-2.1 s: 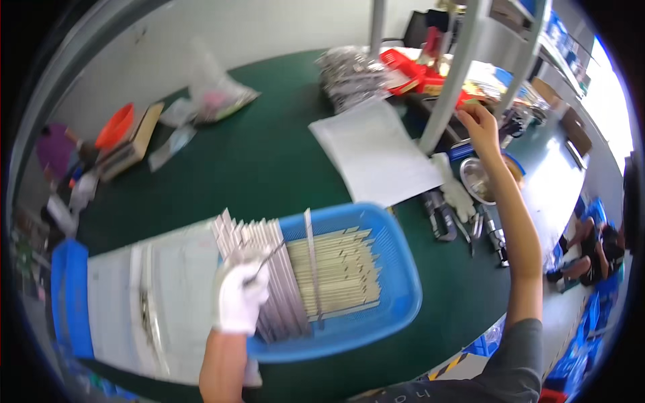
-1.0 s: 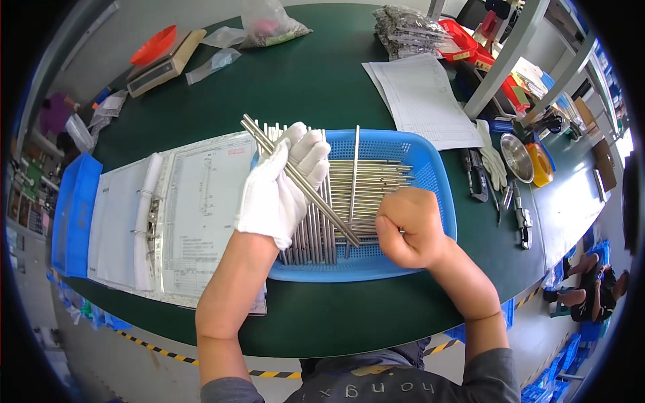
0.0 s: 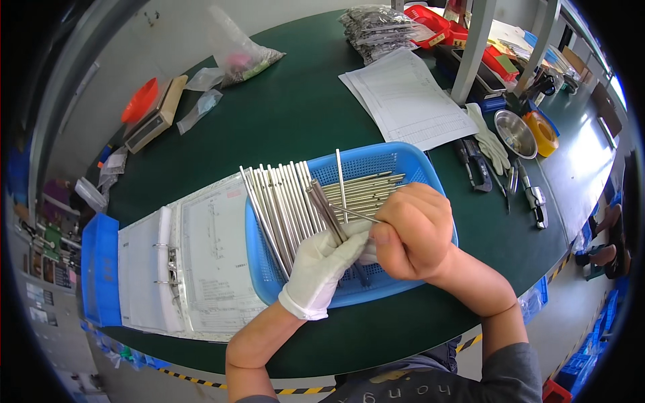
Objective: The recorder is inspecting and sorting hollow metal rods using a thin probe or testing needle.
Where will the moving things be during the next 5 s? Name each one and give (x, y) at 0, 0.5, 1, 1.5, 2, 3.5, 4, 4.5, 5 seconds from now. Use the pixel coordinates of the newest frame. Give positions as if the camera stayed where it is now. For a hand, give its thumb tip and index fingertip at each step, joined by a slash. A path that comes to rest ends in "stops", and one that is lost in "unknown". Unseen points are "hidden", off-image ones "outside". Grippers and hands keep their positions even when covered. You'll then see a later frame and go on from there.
thin metal probe pin: (357, 214) (350, 216) (360, 223) (354, 226) (349, 232) hidden hidden hidden hidden
pair of hollow metal rods: (338, 232) (348, 238) (360, 253) (349, 251) (354, 252) (352, 211) (256, 236) (247, 243) (239, 260)
left hand: (358, 235)/(373, 225) (363, 245)/(377, 232) (340, 229)/(359, 221) (350, 240)/(364, 231) (361, 241)/(360, 213) (264, 157)/(304, 158) (246, 154)/(272, 146) (247, 153)/(274, 146) (266, 155)/(298, 148)
right hand: (370, 225)/(383, 227) (361, 227)/(386, 230) (373, 218)/(378, 223) (367, 226)/(373, 228) (363, 236)/(376, 238) (421, 189)/(424, 191) (359, 252)/(385, 248) (364, 256)/(380, 250) (364, 255)/(373, 248)

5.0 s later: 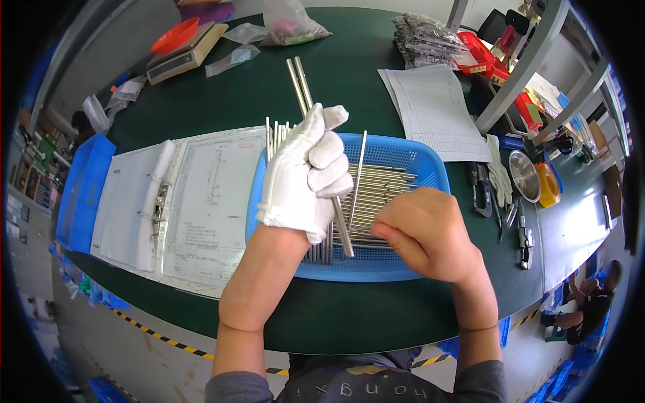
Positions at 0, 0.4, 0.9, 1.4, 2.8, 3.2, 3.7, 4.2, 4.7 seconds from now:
thin metal probe pin: hidden hidden hidden hidden (548, 149) (538, 144) (464, 142) (449, 142) (472, 130)
pair of hollow metal rods: (321, 157) (312, 157) (315, 160) (320, 155) (497, 218) (507, 221) (476, 220) (450, 217) (456, 227)
single hollow metal rod: (357, 186) (357, 186) (357, 186) (357, 186) (357, 186) (351, 193) (339, 191) stops
left hand: (308, 108)/(343, 111) (302, 104)/(350, 104) (312, 109)/(351, 106) (307, 110)/(351, 103) (403, 176)/(393, 180) (343, 173)/(324, 157) (385, 179)/(378, 191) (421, 190)/(403, 200) (393, 206)/(368, 211)
right hand: (371, 233)/(383, 227) (381, 224)/(383, 224) (380, 230)/(386, 229) (379, 232)/(382, 232) (561, 167)/(545, 174) (552, 163)/(537, 172) (481, 150)/(480, 167) (469, 150)/(467, 160) (490, 142)/(487, 153)

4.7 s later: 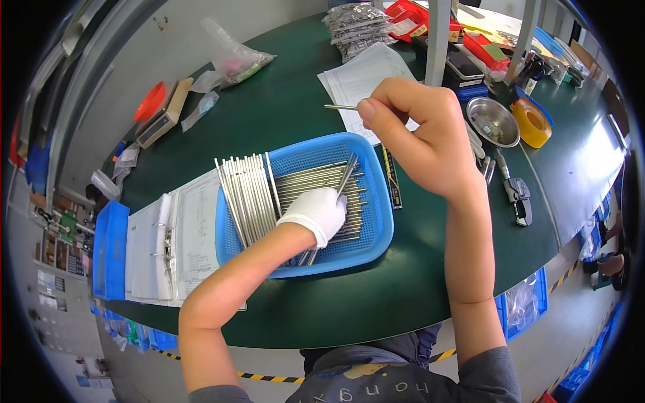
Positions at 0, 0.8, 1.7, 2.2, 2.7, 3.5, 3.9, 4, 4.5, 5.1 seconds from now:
thin metal probe pin: (343, 107) (329, 126) (300, 149) (305, 146) (311, 147) (303, 165) (300, 169) (301, 172) (302, 174) (294, 182)
pair of hollow metal rods: (331, 210) (299, 182) stops
bunch of three hollow metal rods: hidden (266, 207) (277, 191) (293, 199) (290, 198) (288, 200) (299, 203) (298, 203) (297, 204) (288, 199)
left hand: (349, 199)/(330, 210) (276, 204)/(266, 208) (278, 177)/(303, 171) (295, 194)/(324, 191) (293, 192)/(321, 192) (294, 193)/(317, 183) (307, 205)/(326, 193) (306, 206)/(324, 192) (306, 209)/(323, 197) (294, 196)/(311, 189)
right hand: (366, 108)/(378, 119) (350, 127)/(365, 135) (316, 148)/(341, 161) (318, 141)/(337, 155) (322, 143)/(345, 160) (312, 164)/(331, 172) (314, 173)/(336, 184) (314, 173)/(335, 185) (313, 179)/(339, 200) (304, 187)/(329, 200)

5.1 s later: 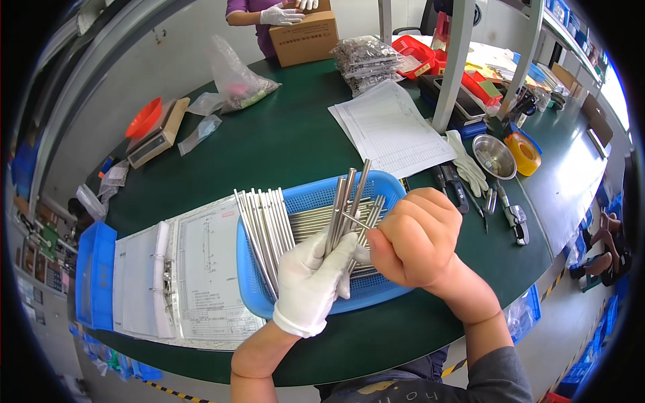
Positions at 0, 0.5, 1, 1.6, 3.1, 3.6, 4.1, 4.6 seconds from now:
thin metal probe pin: (356, 221) (356, 216) (356, 214) (340, 205) hidden hidden (333, 230) (343, 274)
bunch of three hollow metal rods: (338, 237) (341, 235) (335, 229) (343, 229) (268, 226) (259, 222) (274, 235) (248, 341)
left hand: (348, 234)/(357, 226) (355, 241)/(365, 232) (347, 233)/(346, 210) (352, 230)/(361, 221) (241, 196)/(259, 191) (237, 197)/(256, 179) (235, 195)/(254, 183) (243, 337)/(260, 333)
right hand: (364, 225)/(396, 238) (364, 221)/(398, 240) (359, 218)/(382, 229) (351, 218)/(358, 220) (334, 259)/(349, 261) (335, 258)/(349, 263) (336, 239)/(354, 245) (337, 248)/(358, 251)

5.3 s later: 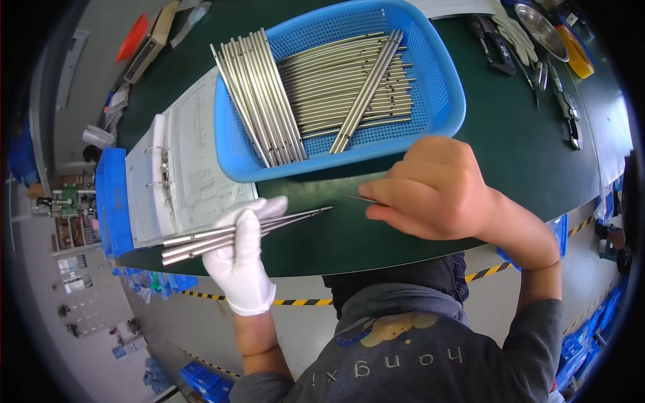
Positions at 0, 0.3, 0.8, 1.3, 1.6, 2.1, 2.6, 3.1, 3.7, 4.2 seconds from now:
thin metal probe pin: (361, 198) (357, 226) (338, 232) (336, 236) (331, 236) (335, 240) (339, 245) (337, 240) (342, 244) hidden
bunch of three hollow metal rods: (245, 233) (259, 235) (269, 245) (267, 245) (264, 246) stops
left hand: (243, 214)/(253, 200) (229, 221)/(241, 210) (248, 230)/(257, 215) (248, 231)/(257, 215) (249, 232)/(258, 216) (252, 236)/(258, 219) (254, 235)/(258, 219) (253, 233)/(257, 217) (253, 236)/(255, 217) (254, 241)/(254, 218)
right hand: (375, 209)/(369, 189) (368, 228)/(368, 218) (351, 231)/(349, 223) (349, 237)/(345, 229) (344, 244)/(343, 235) (346, 240)/(341, 229) (350, 245)/(347, 239) (350, 242)/(345, 237) (354, 244)/(348, 237) (349, 245)/(341, 240)

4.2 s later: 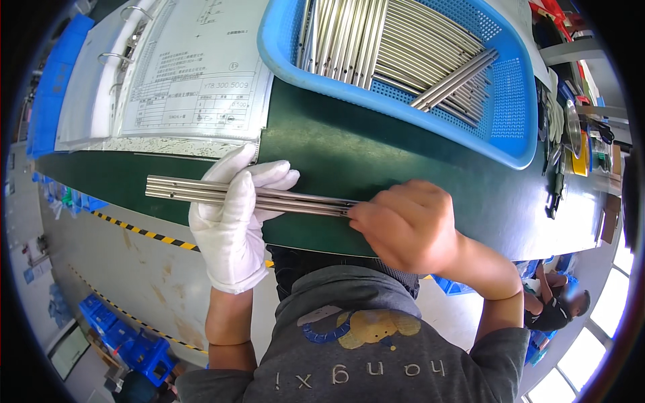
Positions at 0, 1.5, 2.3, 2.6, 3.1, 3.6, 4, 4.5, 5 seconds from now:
thin metal probe pin: hidden hidden hidden hidden (411, 188) (395, 198) (336, 190) (340, 192) (344, 193)
bunch of three hollow metal rods: (254, 197) (460, 78) stops
bunch of five hollow metal rods: hidden outside outside (200, 39) (239, 189) (241, 153) (239, 155) (233, 154) (232, 156)
left hand: (238, 179)/(244, 145) (453, 61)/(412, 51) outside (188, 18)/(216, 7) (269, 171)/(281, 131) (210, 110)/(215, 99) (213, 113)/(218, 106) (218, 111)/(221, 107) (221, 113)/(222, 107)
right hand: (358, 221)/(361, 214) (412, 214)/(422, 209) (408, 209)/(418, 202) (417, 205)/(424, 198) (422, 195)/(426, 187) (404, 203)/(410, 194) (353, 193)/(353, 187) (359, 211)/(346, 197) (353, 192)/(344, 187)

